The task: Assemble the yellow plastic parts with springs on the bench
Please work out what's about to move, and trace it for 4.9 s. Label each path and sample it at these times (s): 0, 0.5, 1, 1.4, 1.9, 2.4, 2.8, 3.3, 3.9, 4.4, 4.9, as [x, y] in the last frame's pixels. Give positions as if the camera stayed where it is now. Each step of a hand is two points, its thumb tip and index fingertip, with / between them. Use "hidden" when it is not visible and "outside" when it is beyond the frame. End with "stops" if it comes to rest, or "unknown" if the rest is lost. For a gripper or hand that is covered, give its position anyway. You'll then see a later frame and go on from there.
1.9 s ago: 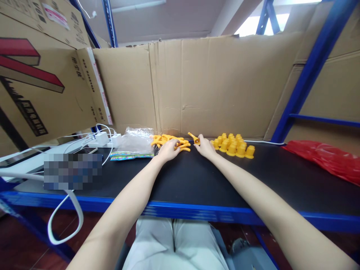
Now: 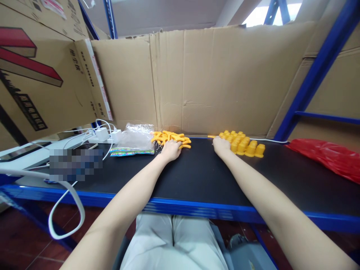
yellow plastic sleeve: hidden [232, 141] [216, 143] [203, 146] [199, 144] [194, 148] [194, 148] [195, 146] stops
yellow T-handle with metal spiral: hidden hidden hidden [170, 133] [168, 131] [169, 133] [173, 133] [180, 141] stops
left hand: [181, 149]/[183, 147] [177, 145]/[178, 144] [176, 144]/[175, 144] [174, 138]/[174, 139] [172, 139]/[176, 134] [172, 141]/[175, 138] [176, 141]/[179, 138] [182, 144]/[182, 142] [181, 147]/[179, 143] stops
right hand: [210, 142]/[213, 139] [231, 140]/[232, 136] unknown

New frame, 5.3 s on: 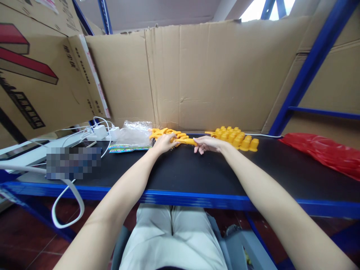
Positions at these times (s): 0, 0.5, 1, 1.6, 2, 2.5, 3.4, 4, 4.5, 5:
yellow plastic sleeve: [191, 142] [192, 139] [190, 138] [190, 139] [190, 139] [190, 140] [210, 126] [209, 135] [207, 138] [207, 138]
yellow T-handle with metal spiral: [177, 140] [177, 139] [176, 139] [176, 139] [176, 139] [176, 139] [200, 122] [202, 132] stops
left hand: [179, 142]/[177, 139] [178, 142]/[175, 139] [178, 141]/[174, 139] [179, 142]/[174, 139] [179, 142]/[174, 139] [179, 142]/[174, 139] [177, 145]/[182, 146] [178, 146]/[183, 147] [177, 145]/[181, 146] [176, 141]/[180, 139]
right hand: [193, 139]/[194, 145] [194, 132]/[192, 145] [191, 142]/[192, 140] [191, 141]/[190, 140] [191, 141]/[191, 142] [191, 139]/[191, 143] [205, 128]/[210, 125] [209, 139]/[209, 134] [221, 137]/[220, 134] unknown

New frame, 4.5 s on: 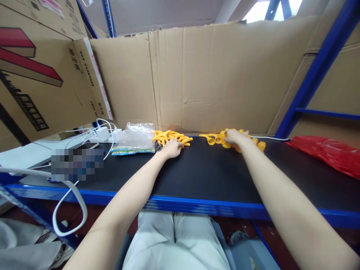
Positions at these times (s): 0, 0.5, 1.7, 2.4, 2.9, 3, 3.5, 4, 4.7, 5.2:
yellow plastic sleeve: [227, 137] hidden [199, 145] [200, 144] [201, 146] [200, 146] [197, 145] stops
left hand: [180, 148]/[184, 149] [179, 144]/[184, 142] [181, 132]/[180, 129] [183, 140]/[183, 140] [184, 146]/[185, 146] [184, 146]/[185, 146] [187, 145]/[188, 146] [187, 145]/[181, 135] [184, 145]/[180, 143] [181, 144]/[177, 142]

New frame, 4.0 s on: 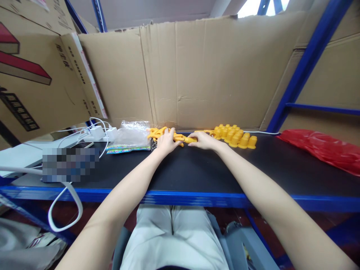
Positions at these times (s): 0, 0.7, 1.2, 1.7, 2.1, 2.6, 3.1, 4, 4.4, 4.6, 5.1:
yellow plastic sleeve: [191, 140] [191, 138] [190, 139] [190, 138] [189, 137] [190, 138] [189, 137] [189, 138] [190, 134] [200, 125] [201, 135]
yellow T-handle with metal spiral: [178, 137] [177, 139] [176, 138] [176, 138] [176, 137] [176, 137] [176, 138] [175, 139] [175, 137] [187, 125] [195, 130]
left hand: [182, 141]/[176, 131] [179, 141]/[175, 139] [176, 141]/[173, 139] [177, 141]/[174, 138] [176, 140]/[173, 137] [178, 141]/[175, 137] [177, 140]/[174, 137] [178, 142]/[173, 138] [179, 141]/[175, 132] [178, 140]/[178, 128] [177, 146]/[181, 143]
right hand: [189, 145]/[187, 141] [190, 144]/[186, 138] [190, 136]/[191, 140] [191, 133]/[193, 142] [192, 134]/[192, 139] [194, 129]/[194, 145] [192, 141]/[190, 136] [191, 138]/[191, 139] [194, 135]/[193, 134] [202, 127]/[203, 124] [202, 135]/[199, 133]

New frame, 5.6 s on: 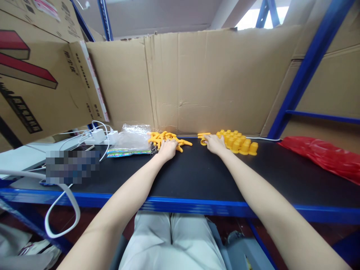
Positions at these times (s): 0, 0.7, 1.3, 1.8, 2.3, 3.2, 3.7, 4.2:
yellow plastic sleeve: hidden hidden [223, 141] [200, 148] [191, 147] [199, 147] [197, 146] [196, 145]
yellow T-handle with metal spiral: hidden [176, 141] [177, 142] [177, 141] [175, 139] [182, 135] [179, 143] [179, 144]
left hand: [176, 147]/[179, 148] [174, 144]/[176, 144] [176, 139]/[177, 141] [175, 137]/[176, 138] [172, 135]/[173, 138] [182, 138]/[182, 141] [173, 146]/[174, 146] [173, 146]/[176, 145]
right hand: [207, 140]/[204, 137] [225, 140]/[220, 137] [225, 140]/[223, 140] [198, 152]/[200, 148] [186, 149]/[192, 149] [201, 153]/[199, 149] [200, 151]/[198, 147] [197, 150]/[195, 147]

